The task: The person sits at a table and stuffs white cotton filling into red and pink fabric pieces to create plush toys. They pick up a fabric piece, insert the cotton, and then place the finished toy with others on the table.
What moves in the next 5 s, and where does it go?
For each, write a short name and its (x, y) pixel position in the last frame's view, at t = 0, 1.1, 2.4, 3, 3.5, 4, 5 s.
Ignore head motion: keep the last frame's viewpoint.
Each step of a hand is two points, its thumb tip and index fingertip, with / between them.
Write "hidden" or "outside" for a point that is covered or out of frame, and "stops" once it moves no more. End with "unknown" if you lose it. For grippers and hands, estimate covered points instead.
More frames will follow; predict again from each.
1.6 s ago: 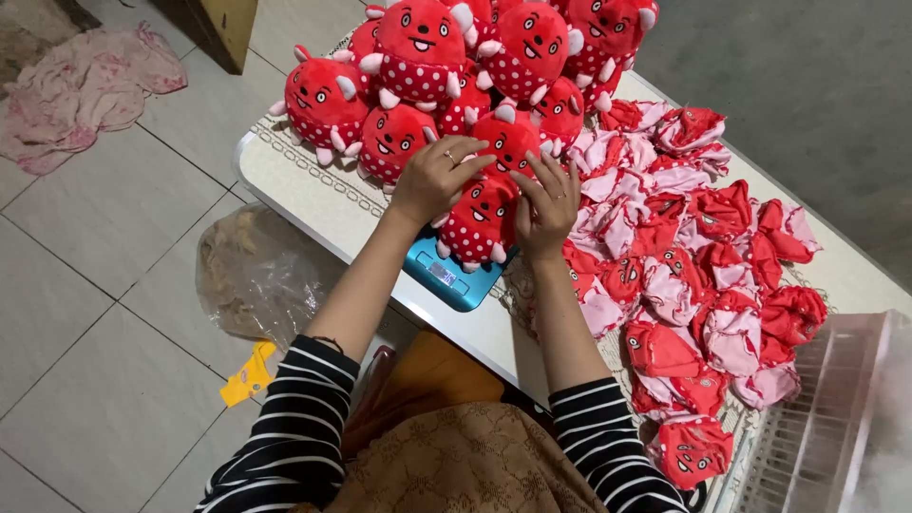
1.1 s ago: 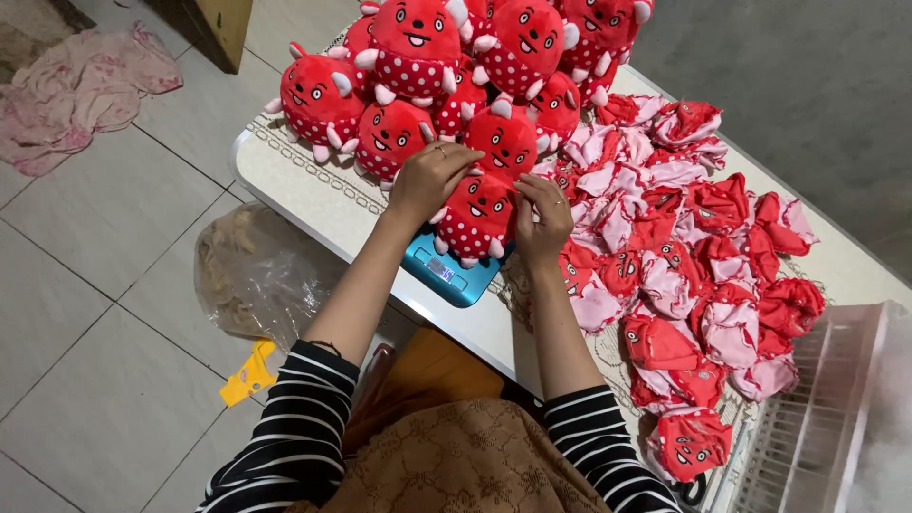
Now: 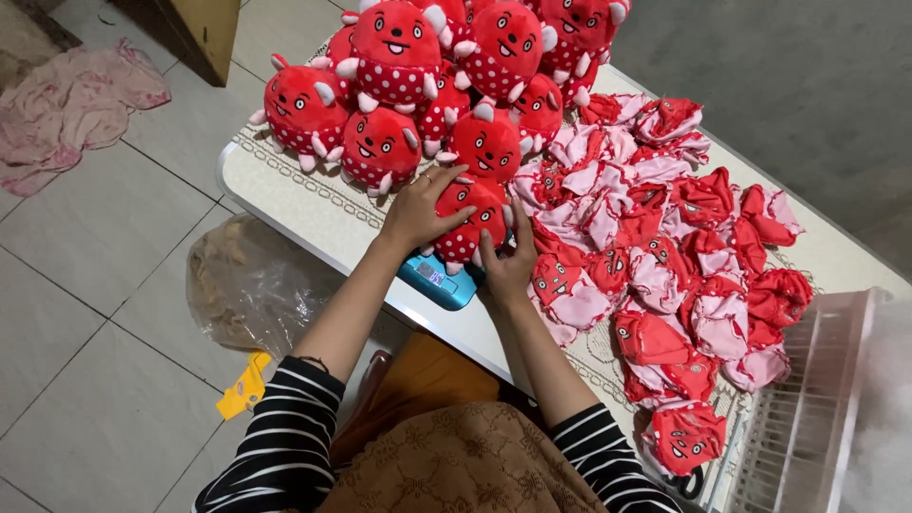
red polka-dot plush toy: (469, 219) (520, 55) (519, 71) stops
red and pink unstuffed toy fabric: (665, 256) (665, 256) (665, 256) (650, 239) (637, 225) (635, 232) (665, 238)
left hand: (474, 212)/(468, 168) (529, 66)/(518, 10) (577, 107)/(572, 51) (669, 195)/(675, 158) (642, 232)/(648, 213) (630, 209)/(631, 204) (673, 205)/(676, 208)
right hand: (485, 230)/(519, 197) (535, 74)/(580, 47) (567, 97)/(594, 64) (648, 198)/(681, 172) (650, 240)/(662, 228) (652, 255)/(658, 247) (721, 243)/(733, 232)

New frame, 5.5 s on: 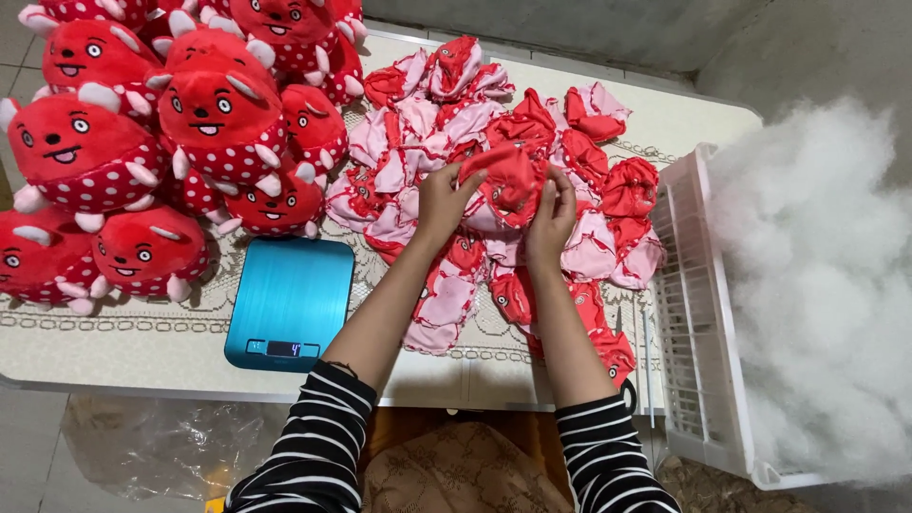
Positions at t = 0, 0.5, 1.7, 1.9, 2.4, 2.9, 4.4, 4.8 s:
red and pink unstuffed toy fabric: (506, 185) (503, 184) (495, 187) (498, 187) (507, 199) (499, 190) (495, 197) (482, 196)
left hand: (487, 174)/(482, 173) (503, 193)/(498, 149) (494, 175)/(470, 160) (507, 179)/(484, 165) (494, 177)/(487, 186) (473, 164)/(470, 177) (477, 198)/(485, 194) (469, 192)/(468, 187)
right hand: (547, 183)/(547, 167) (516, 184)/(512, 184) (485, 211)/(511, 178) (487, 209)/(508, 183) (535, 197)/(517, 220) (508, 198)/(540, 171) (512, 201)/(524, 192) (511, 202)/(497, 200)

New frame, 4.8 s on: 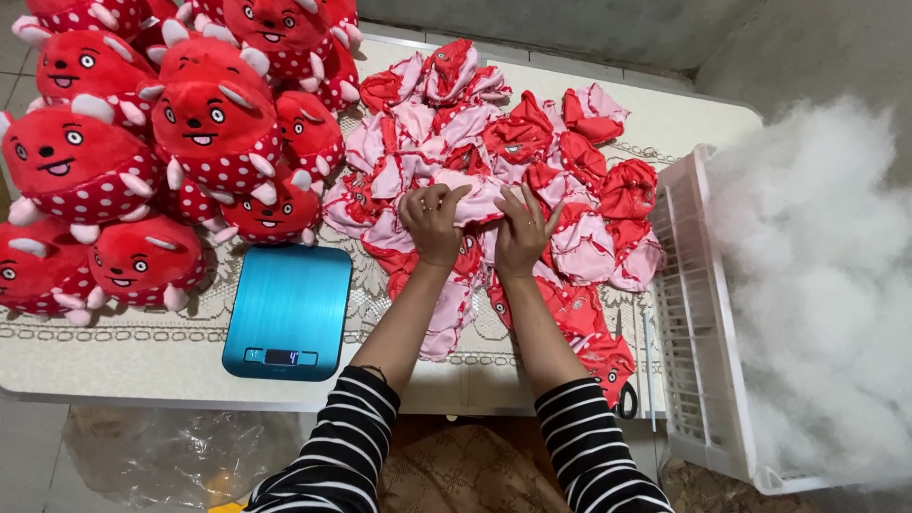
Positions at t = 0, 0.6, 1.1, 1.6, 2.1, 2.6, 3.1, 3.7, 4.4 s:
red and pink unstuffed toy fabric: (477, 200) (482, 202) (487, 200) (492, 202) (490, 202) (489, 194) (491, 191) (498, 197) (484, 195)
left hand: (464, 194)/(464, 190) (465, 195)/(465, 193) (469, 203)/(454, 164) (453, 202)/(469, 180) (479, 206)/(494, 186) (474, 208)/(485, 179) (468, 205)/(494, 194) (497, 215)/(497, 219) (472, 193)/(472, 189)
right hand: (507, 205)/(493, 202) (511, 219)/(499, 203) (521, 217)/(508, 187) (506, 207)/(513, 181) (490, 201)/(494, 189) (507, 207)/(499, 194) (486, 217)/(485, 215) (497, 208)/(484, 180) (496, 198)/(491, 182)

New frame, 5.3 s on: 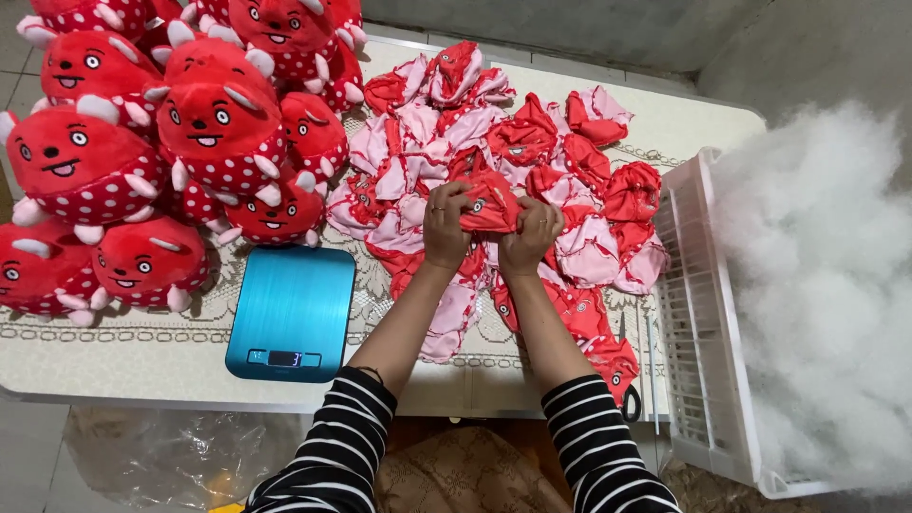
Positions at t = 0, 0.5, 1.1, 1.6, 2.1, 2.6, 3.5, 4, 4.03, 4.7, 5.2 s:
left hand: (481, 201)/(468, 206) (480, 210)/(491, 190) (474, 205)/(473, 181) (489, 206)/(489, 178) (493, 207)/(494, 194) (485, 199)/(492, 191) (489, 205)/(491, 197) (467, 184)/(469, 178) (467, 184)/(470, 178) (478, 187)/(487, 180) (494, 219)/(501, 201)
right hand: (513, 204)/(518, 228) (502, 216)/(526, 218) (501, 205)/(505, 185) (511, 191)/(520, 180) (510, 184)/(505, 191) (510, 183)/(506, 189) (506, 193)/(508, 191) (503, 200)/(487, 194) (497, 203)/(483, 194) (492, 208)/(500, 193) (519, 195)/(528, 190)

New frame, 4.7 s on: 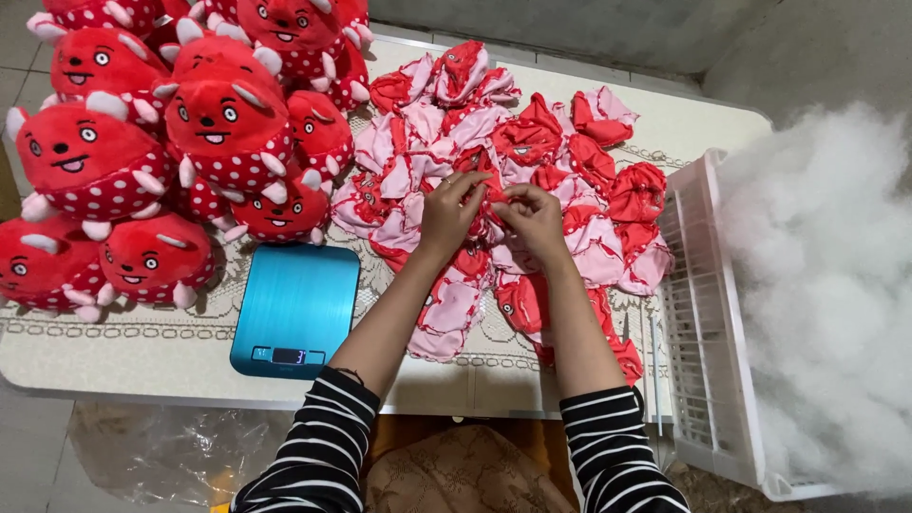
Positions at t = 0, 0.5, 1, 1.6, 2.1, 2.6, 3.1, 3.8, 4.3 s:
red and pink unstuffed toy fabric: (487, 207) (502, 204) (485, 205) (516, 203) (497, 208) (484, 215) (491, 213) (501, 214) (492, 204)
left hand: (482, 186)/(490, 179) (497, 217)/(504, 200) (474, 189)/(469, 183) (506, 213)/(522, 192) (497, 196)/(495, 190) (481, 186)/(486, 171) (484, 185)/(490, 188) (500, 201)/(489, 193) (481, 197)/(492, 164)
right hand: (495, 207)/(503, 192) (522, 195)/(531, 189) (488, 220)/(490, 193) (525, 193)/(527, 198) (499, 201)/(510, 202) (500, 213)/(505, 182) (498, 189)/(512, 191) (507, 195)/(512, 187) (493, 214)/(501, 195)

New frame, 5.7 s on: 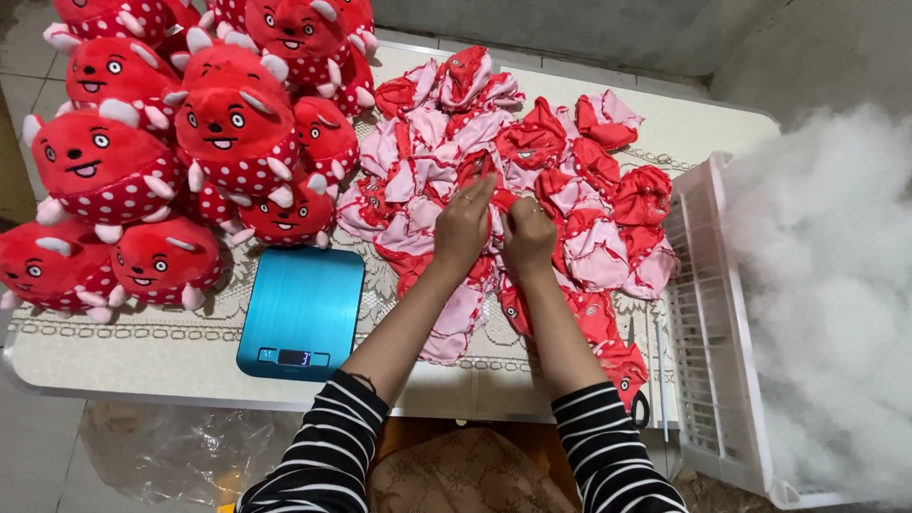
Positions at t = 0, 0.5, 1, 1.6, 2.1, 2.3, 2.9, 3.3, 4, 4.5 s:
red and pink unstuffed toy fabric: (499, 211) (499, 216) (501, 211) (503, 213) (497, 203) (497, 203) (514, 212) (511, 206) (503, 198) (507, 192)
left hand: (483, 204)/(497, 177) (498, 215)/(499, 200) (494, 205)/(496, 195) (497, 199)/(499, 182) (492, 190)/(491, 180) (496, 206)/(491, 202) (506, 215)/(513, 184) (503, 220)/(503, 185) (488, 207)/(495, 183) (498, 207)/(503, 186)
right hand: (505, 208)/(511, 215) (514, 200)/(513, 210) (503, 205)/(511, 216) (526, 207)/(517, 199) (496, 215)/(509, 207) (510, 198)/(513, 201) (532, 188)/(537, 193) (529, 183)/(534, 190) (490, 206)/(510, 200) (498, 206)/(514, 193)

